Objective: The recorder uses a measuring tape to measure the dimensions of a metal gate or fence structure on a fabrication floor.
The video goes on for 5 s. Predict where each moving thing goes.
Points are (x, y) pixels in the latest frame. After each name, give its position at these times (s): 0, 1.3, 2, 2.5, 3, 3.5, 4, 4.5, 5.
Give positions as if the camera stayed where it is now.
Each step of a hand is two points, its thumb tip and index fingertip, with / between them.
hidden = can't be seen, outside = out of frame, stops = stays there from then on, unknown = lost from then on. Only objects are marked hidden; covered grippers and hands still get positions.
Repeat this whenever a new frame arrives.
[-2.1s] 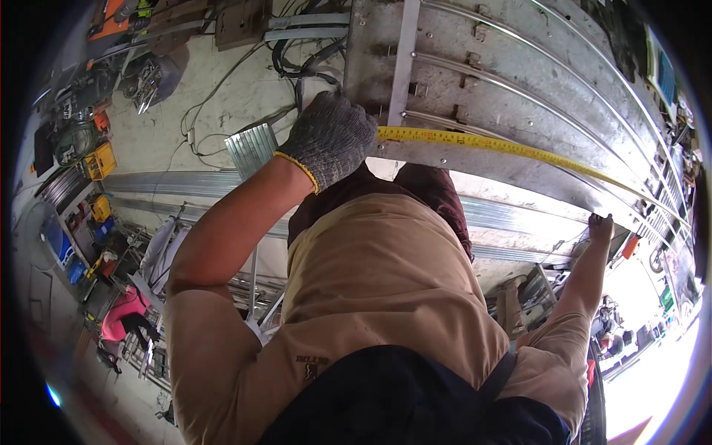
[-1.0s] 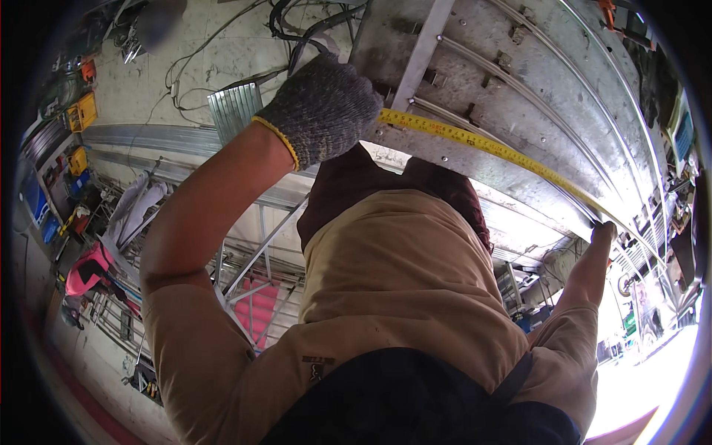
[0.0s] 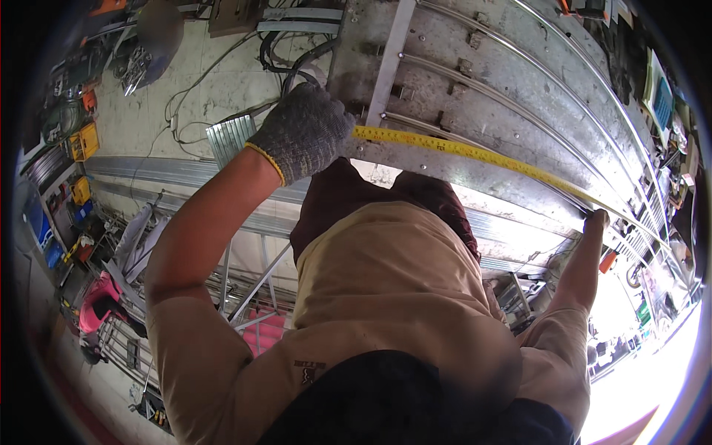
yellow tape measure: (473, 152) (470, 152) (489, 157) (487, 155) (478, 158) (479, 158) (482, 159) stops
right hand: (598, 208)/(597, 204) (594, 210)/(595, 215) (548, 186)/(562, 196) (531, 183)/(557, 196) (531, 185)/(556, 197) stops

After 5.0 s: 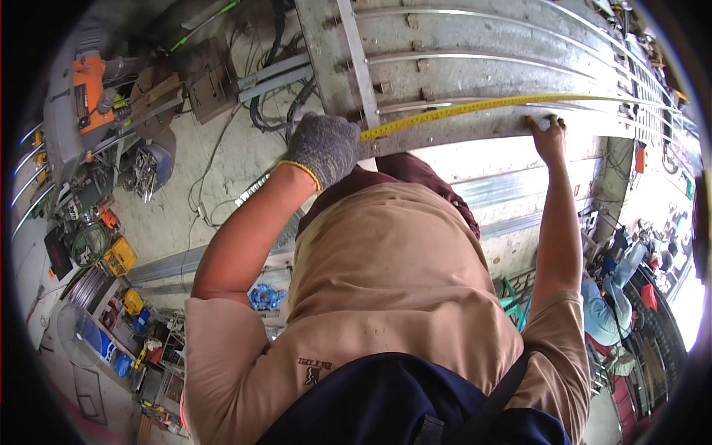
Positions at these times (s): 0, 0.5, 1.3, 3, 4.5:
yellow tape measure: (473, 107) (483, 105) (494, 111) (645, 145) (674, 124)
left hand: (351, 145)/(345, 140) (351, 151)/(341, 141) (367, 146)/(358, 148) (578, 163)/(569, 149) (657, 124)/(655, 118)
right hand: (530, 118)/(554, 116) outside outside (535, 222)/(534, 224) (612, 202)/(609, 207)

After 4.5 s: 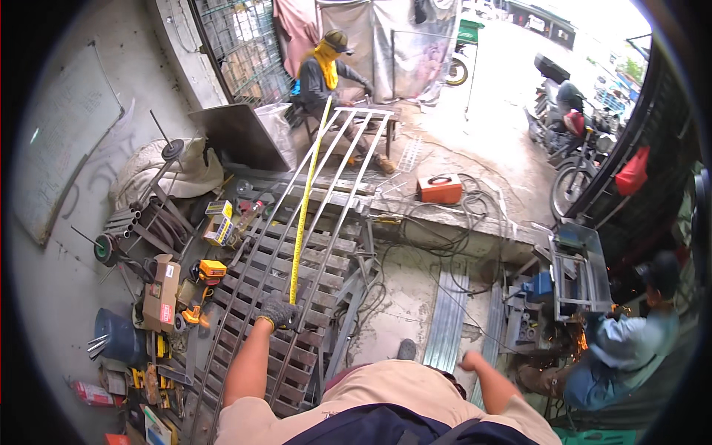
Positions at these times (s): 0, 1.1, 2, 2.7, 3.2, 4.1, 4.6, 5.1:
yellow tape measure: (303, 217) (329, 201) (332, 196) (331, 196) (327, 207) (265, 313) (241, 370) (215, 429)
left hand: (295, 311)/(291, 306) (279, 322)/(272, 313) (267, 315)/(256, 307) (262, 313)/(253, 306) (268, 316)/(256, 310) (232, 378)/(228, 364) (213, 428)/(215, 428) outside
right hand: (455, 365)/(465, 364) (350, 163)/(350, 171) (352, 168)/(353, 175) (352, 168)/(352, 174) (341, 187)/(341, 192) (285, 268)/(289, 273) (269, 301)/(273, 305) (241, 358)/(242, 362)

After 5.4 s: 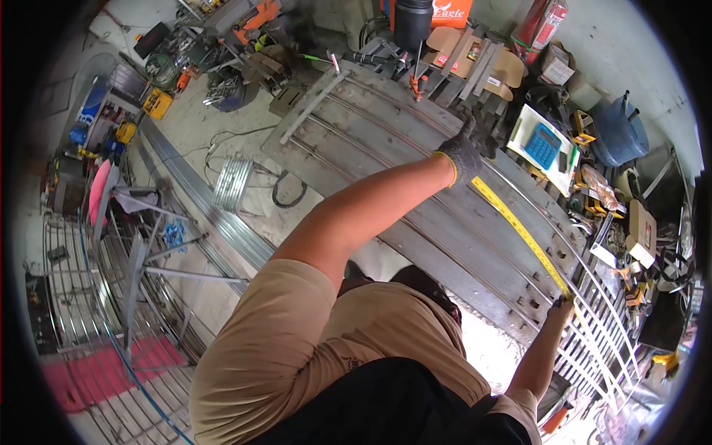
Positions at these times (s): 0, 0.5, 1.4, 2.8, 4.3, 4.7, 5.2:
yellow tape measure: (528, 239) (449, 148) (396, 98) (383, 104) (381, 95) (388, 98) (395, 103)
left hand: (467, 168)/(465, 163) (372, 83)/(379, 81) (333, 54)/(334, 53) (328, 68)/(328, 67) stops
right hand: (575, 294)/(569, 293) (527, 230)/(519, 231) (474, 162)/(470, 169) (448, 153)/(445, 166) (442, 189)/(451, 201) (393, 170)/(406, 168) (392, 212)/(415, 227)

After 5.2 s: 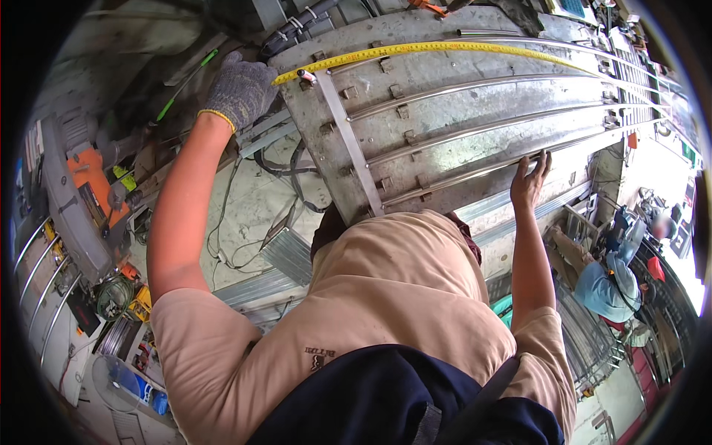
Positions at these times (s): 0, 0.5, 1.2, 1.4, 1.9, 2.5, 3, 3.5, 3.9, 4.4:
yellow tape measure: (428, 46) (440, 43) (460, 43) (486, 44) (466, 44) (426, 47) (406, 52) (393, 53) stops
left hand: (273, 86)/(268, 81) (270, 84)/(264, 79) (275, 78)/(280, 64) (272, 81)/(274, 63) (270, 81)/(262, 77) (274, 88)/(269, 85) (269, 92)/(269, 91) (272, 90)/(269, 86) stops
right hand: (525, 156)/(546, 149) (503, 169)/(537, 153) (465, 197)/(502, 177) (458, 198)/(505, 179) (457, 200)/(505, 182) (465, 204)/(516, 172) stops

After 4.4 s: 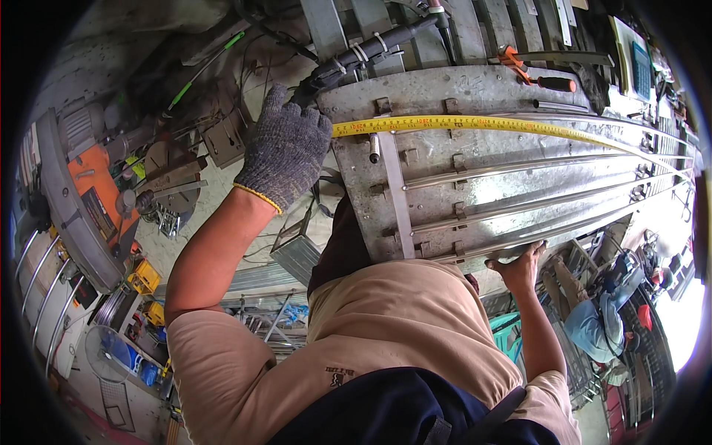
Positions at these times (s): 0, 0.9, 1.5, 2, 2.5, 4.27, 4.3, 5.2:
yellow tape measure: (467, 121) (468, 121) (468, 121) (467, 121) (467, 121) (503, 108) (499, 106) (490, 115)
left hand: (317, 135)/(316, 126) (316, 134)/(315, 127) (315, 135)/(315, 126) (317, 135)/(315, 126) (316, 135)/(315, 126) (316, 123)/(318, 105) (316, 122)/(319, 104) (335, 142)/(324, 119)

